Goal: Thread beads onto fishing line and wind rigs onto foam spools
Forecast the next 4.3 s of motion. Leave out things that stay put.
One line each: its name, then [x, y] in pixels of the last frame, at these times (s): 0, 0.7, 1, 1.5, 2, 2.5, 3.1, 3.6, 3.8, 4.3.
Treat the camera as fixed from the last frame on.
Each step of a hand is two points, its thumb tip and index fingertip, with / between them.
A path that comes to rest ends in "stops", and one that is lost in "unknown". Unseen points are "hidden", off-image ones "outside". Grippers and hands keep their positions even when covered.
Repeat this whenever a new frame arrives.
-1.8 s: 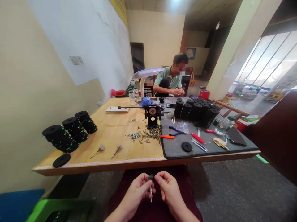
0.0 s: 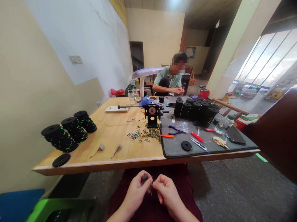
dark tufted bundle of line stoppers: [146, 181] [147, 183] [146, 181] [145, 182] [142, 178] [141, 184] [140, 177] [146, 177] [148, 179] [152, 183]
thin fishing line rig with beads: [153, 184] [153, 180] [155, 179] [153, 182] [154, 185] [155, 182] [152, 180] [155, 179] [156, 178] [153, 181]
left hand: [154, 178]/[151, 181] [154, 181]/[153, 185] [154, 180]/[152, 182] [153, 184]/[153, 187] [150, 174]/[150, 175] [153, 185]/[153, 183] [152, 175]/[150, 181] [153, 178]/[152, 174] [155, 178]/[151, 179] [158, 181]/[150, 186]
right hand: [152, 180]/[157, 188] [154, 176]/[156, 181] [157, 174]/[159, 180] [154, 176]/[157, 182] [154, 186]/[156, 187] [156, 179]/[159, 183] [152, 183]/[154, 183] [155, 176]/[158, 182] [156, 173]/[159, 179] [152, 177]/[155, 182]

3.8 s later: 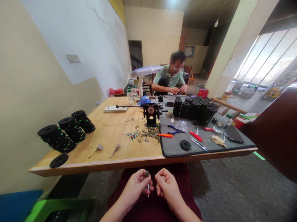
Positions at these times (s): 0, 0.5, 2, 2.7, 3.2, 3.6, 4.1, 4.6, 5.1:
dark tufted bundle of line stoppers: [147, 179] [151, 183] [143, 178] [148, 182] [148, 183] [147, 182] [147, 181] [146, 181] [134, 168]
thin fishing line rig with beads: [155, 178] [152, 180] [152, 182] [152, 179] [153, 178] [154, 180] [155, 181] [154, 180] [156, 184]
left hand: [154, 177]/[150, 179] [157, 180]/[149, 185] [149, 176]/[149, 178] [149, 181]/[152, 181] [150, 182]/[154, 182] [152, 182]/[154, 182] [153, 182]/[153, 187] [153, 180]/[154, 184] [143, 167]/[144, 167]
right hand: [155, 173]/[158, 179] [151, 176]/[154, 182] [152, 177]/[155, 184] [153, 175]/[154, 180] [153, 174]/[154, 179] [155, 173]/[155, 179] [157, 171]/[158, 178] [155, 174]/[156, 179] [155, 185]/[158, 186]

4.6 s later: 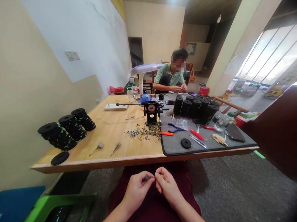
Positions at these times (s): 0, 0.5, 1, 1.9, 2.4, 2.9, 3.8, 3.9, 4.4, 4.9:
dark tufted bundle of line stoppers: [146, 179] [135, 166] [145, 173] [144, 159] [138, 144] stops
light gray tufted bundle of line stoppers: [98, 147] [98, 147] [98, 147] [98, 147] [98, 147] [98, 145] [150, 176] [150, 176] [146, 177] [143, 174]
left hand: [154, 178]/[155, 182] [144, 165]/[144, 165] [156, 176]/[156, 176] [147, 161]/[149, 162] [130, 142]/[132, 134] [97, 147]/[99, 144] [155, 182]/[153, 180] [155, 182]/[153, 180] [154, 178]/[151, 180] [151, 174]/[149, 176]
right hand: [155, 172]/[157, 177] [156, 182]/[158, 184] [155, 176]/[157, 181] [153, 174]/[158, 178] unknown

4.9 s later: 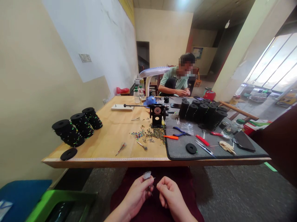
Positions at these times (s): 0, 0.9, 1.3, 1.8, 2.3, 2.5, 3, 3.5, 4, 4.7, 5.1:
light gray tufted bundle of line stoppers: [147, 177] [147, 178] [150, 180] [150, 181] [146, 183] [145, 183] [143, 179] [147, 174] [112, 155] [105, 145] [105, 145]
thin fishing line rig with beads: [156, 186] [156, 184] [157, 181] [159, 182] [157, 183] [156, 188] [158, 186] [157, 181] [158, 179] [158, 178] [161, 180]
left hand: [155, 178]/[153, 180] [155, 178]/[153, 182] [158, 181]/[154, 187] [159, 183]/[157, 188] [159, 183]/[156, 188] [158, 184]/[154, 189] [155, 181]/[150, 185] [160, 175]/[156, 181] [122, 154]/[121, 156] [154, 175]/[155, 175] [163, 175]/[162, 180]
right hand: [157, 181]/[160, 189] [156, 180]/[159, 187] [158, 177]/[159, 184] [160, 175]/[162, 182] [157, 179]/[160, 185] [155, 188]/[158, 191] [162, 186]/[162, 191] [165, 183]/[158, 182] [160, 179]/[163, 185] [162, 177]/[162, 181] [162, 181]/[161, 186]

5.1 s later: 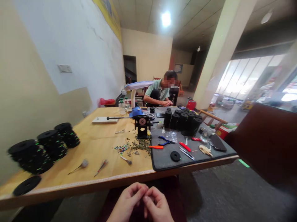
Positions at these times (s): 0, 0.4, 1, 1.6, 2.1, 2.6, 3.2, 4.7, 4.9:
silver thread snips: [187, 154] [185, 154] [166, 182] [149, 196] [148, 196] [148, 195] [186, 155] [189, 159] [189, 159]
thin fishing line rig with beads: [145, 195] hidden hidden [145, 206] [145, 204] [145, 204] [144, 215] [118, 179] [118, 176]
left hand: [146, 188]/[146, 194] [145, 191]/[142, 200] [146, 201]/[143, 209] [143, 204]/[144, 212] [143, 205]/[146, 212] [143, 206]/[144, 213] [149, 198]/[144, 207] [111, 200]/[116, 194] [114, 198]/[119, 188]
right hand: [145, 196]/[145, 202] [184, 160]/[182, 158] [169, 178]/[167, 183] [151, 192]/[150, 208] [149, 195]/[150, 207] [149, 194]/[151, 206] [188, 154]/[188, 155] [122, 171]/[122, 177] [123, 171]/[123, 176]

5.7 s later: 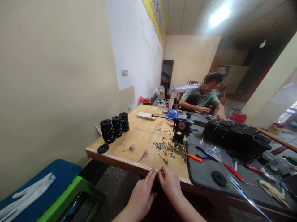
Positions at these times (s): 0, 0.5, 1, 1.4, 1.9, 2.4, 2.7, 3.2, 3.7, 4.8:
thin fishing line rig with beads: [157, 171] [159, 172] [165, 174] [167, 174] [168, 174] [179, 187] [181, 189] [186, 188] [190, 190] [193, 189]
left hand: [149, 192]/[157, 172] [152, 189]/[157, 171] [154, 187]/[157, 172] [154, 187]/[157, 172] [158, 182]/[160, 170] [179, 184]/[176, 190] [179, 184]/[176, 190] [184, 183]/[182, 188] [188, 184]/[185, 189] [190, 184]/[186, 187]
right hand: [161, 171]/[160, 175] [163, 174]/[162, 177] [176, 176]/[174, 178] [179, 178]/[176, 179] [178, 177]/[176, 179] [183, 189]/[179, 188] [187, 196]/[182, 194] [193, 195]/[189, 197] [195, 195]/[192, 202] [193, 192]/[193, 199]

